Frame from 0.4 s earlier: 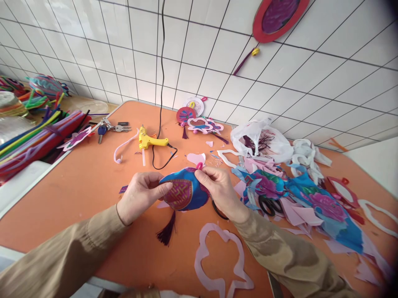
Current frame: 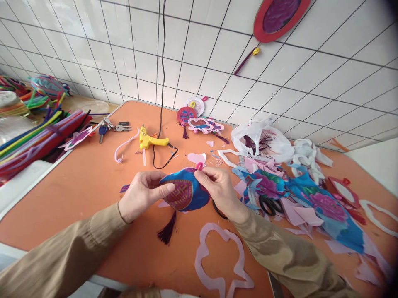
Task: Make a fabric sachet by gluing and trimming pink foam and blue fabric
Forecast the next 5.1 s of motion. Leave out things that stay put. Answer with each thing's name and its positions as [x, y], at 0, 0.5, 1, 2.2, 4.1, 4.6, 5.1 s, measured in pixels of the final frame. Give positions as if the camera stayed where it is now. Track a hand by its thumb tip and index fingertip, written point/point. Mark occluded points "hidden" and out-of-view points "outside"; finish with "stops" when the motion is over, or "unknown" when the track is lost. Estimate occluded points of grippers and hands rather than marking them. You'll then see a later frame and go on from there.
blue fabric sachet with tassel: [185, 190] [183, 197] [181, 197] [183, 202] [180, 197] stops
yellow hot glue gun: [148, 139] [148, 139] [148, 139] [148, 139] [235, 129] [211, 172] [207, 189]
right hand: [194, 169]/[209, 185] [188, 176]/[205, 191] [200, 170]/[203, 189] [185, 185]/[204, 191] [217, 133]/[212, 134] [210, 180]/[203, 175] [208, 189]/[206, 191]

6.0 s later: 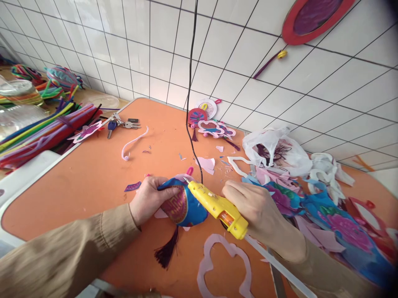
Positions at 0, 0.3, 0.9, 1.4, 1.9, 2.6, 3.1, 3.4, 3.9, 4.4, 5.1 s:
blue fabric sachet with tassel: [184, 203] [185, 204] [185, 203] [188, 205] [191, 208] [186, 204] [188, 207] stops
yellow hot glue gun: [216, 208] [217, 211] [229, 212] [214, 143] [164, 139] stops
left hand: [181, 189]/[174, 197] [181, 191]/[174, 197] [180, 190]/[176, 195] [185, 193]/[174, 200] [187, 195]/[175, 201] [184, 191]/[177, 198] [185, 193]/[176, 202] [185, 193]/[175, 202] [185, 193]/[177, 200] [186, 195]/[178, 201] [187, 196]/[176, 203]
right hand: [223, 196]/[235, 213] [225, 200]/[237, 217] [229, 200]/[233, 209] [215, 151]/[211, 133] [178, 142]/[167, 132] [186, 184]/[187, 147] [186, 181]/[186, 151] [187, 181]/[184, 153] [205, 165]/[203, 145] [219, 155]/[210, 155] [183, 182]/[181, 167]

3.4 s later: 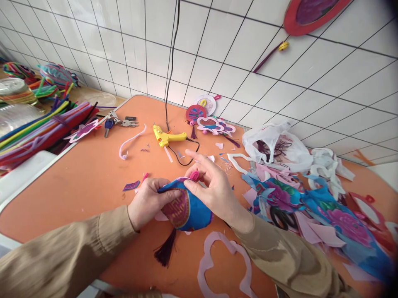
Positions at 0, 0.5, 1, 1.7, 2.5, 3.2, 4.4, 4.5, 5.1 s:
blue fabric sachet with tassel: [188, 206] [189, 205] [190, 205] [189, 208] [191, 204] [190, 203] [190, 212] stops
left hand: [184, 192]/[174, 201] [184, 191]/[176, 199] [185, 193]/[177, 200] [186, 195]/[175, 202] [184, 191]/[178, 198] [184, 190]/[177, 199] [186, 197]/[180, 201] [186, 200]/[181, 202] [190, 204]/[185, 201]
right hand: [186, 180]/[183, 151] [204, 163]/[202, 142] [218, 153]/[209, 153] [182, 180]/[179, 166] [217, 149]/[205, 145] [188, 172]/[181, 160] [194, 198]/[192, 185] [191, 200]/[190, 194] [197, 194]/[198, 200]

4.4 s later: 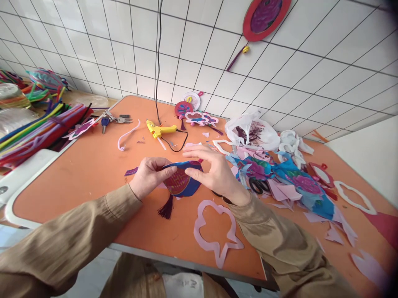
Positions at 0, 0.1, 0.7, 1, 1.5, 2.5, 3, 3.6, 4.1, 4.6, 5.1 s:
blue fabric sachet with tassel: [183, 180] [183, 182] [184, 182] [181, 183] [182, 182] [184, 181] [184, 184] [180, 177] [177, 169] [180, 170] [179, 184]
left hand: [179, 168]/[175, 175] [179, 171]/[176, 176] [183, 173]/[179, 175] [182, 169]/[179, 173] [181, 168]/[178, 173] [181, 166]/[179, 168] [181, 166]/[177, 168] [175, 160]/[174, 163] [171, 155]/[168, 160] [175, 161]/[175, 160] [179, 170]/[179, 168]
right hand: [185, 168]/[183, 158] [183, 170]/[182, 166] [187, 165]/[189, 170] [186, 165]/[188, 170] [186, 165]/[187, 168] [188, 162]/[192, 171] [190, 161]/[200, 173] [191, 156]/[202, 169] [182, 169]/[190, 174] [185, 169]/[189, 172] [187, 161]/[184, 155]

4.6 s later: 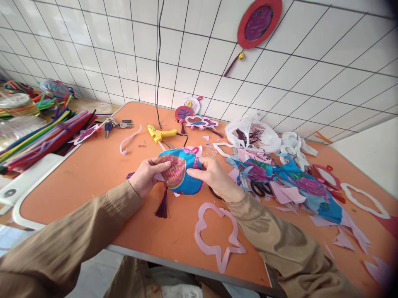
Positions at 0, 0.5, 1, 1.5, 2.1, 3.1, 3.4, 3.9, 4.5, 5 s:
blue fabric sachet with tassel: [180, 172] [179, 186] [179, 186] [178, 185] [176, 184] [176, 189] [171, 177] [173, 177] [173, 179] [170, 173]
yellow hot glue gun: [157, 134] [157, 134] [157, 134] [157, 134] [156, 132] [207, 166] [195, 183] [192, 191] [198, 192] [198, 177]
left hand: [175, 163]/[175, 162] [178, 172]/[179, 170] [180, 173]/[178, 173] [180, 172]/[178, 172] [178, 171]/[177, 172] [178, 172]/[178, 171] [177, 168]/[177, 168] [173, 166]/[174, 166] [171, 169]/[170, 171] [171, 166]/[167, 170]
right hand: [185, 171]/[189, 174] [186, 163]/[183, 158] [180, 167]/[183, 172] [181, 166]/[184, 172] [175, 138]/[166, 132] [193, 160]/[180, 149] [190, 175]/[180, 168] [192, 170]/[182, 168] [192, 175]/[180, 168] [191, 172]/[186, 171]

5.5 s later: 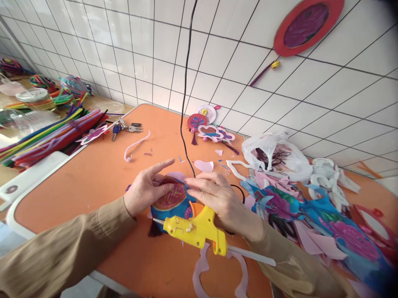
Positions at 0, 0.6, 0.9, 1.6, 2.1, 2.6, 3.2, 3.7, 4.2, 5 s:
blue fabric sachet with tassel: [172, 199] [172, 208] [172, 210] [173, 208] [172, 209] [172, 212] [175, 205] [179, 202] [178, 198] [174, 197]
yellow hot glue gun: [194, 230] [204, 242] [200, 247] [202, 247] [201, 242] [192, 245] [230, 217] [254, 181] [237, 190] [212, 207]
left hand: [178, 187]/[174, 162] [177, 190]/[182, 178] [169, 195]/[178, 168] [174, 191]/[176, 162] [175, 189]/[176, 159] [175, 196]/[186, 183] [177, 195]/[181, 192] [174, 192]/[178, 190] [170, 187]/[178, 186] [169, 188]/[174, 192]
right hand: [199, 198]/[184, 194] [195, 217]/[197, 216] [192, 219]/[197, 219] [192, 219]/[193, 216] [191, 220]/[193, 215] [192, 216]/[189, 215] [212, 201]/[204, 198] [230, 192]/[217, 163] [225, 201]/[216, 190] [208, 203]/[217, 209]

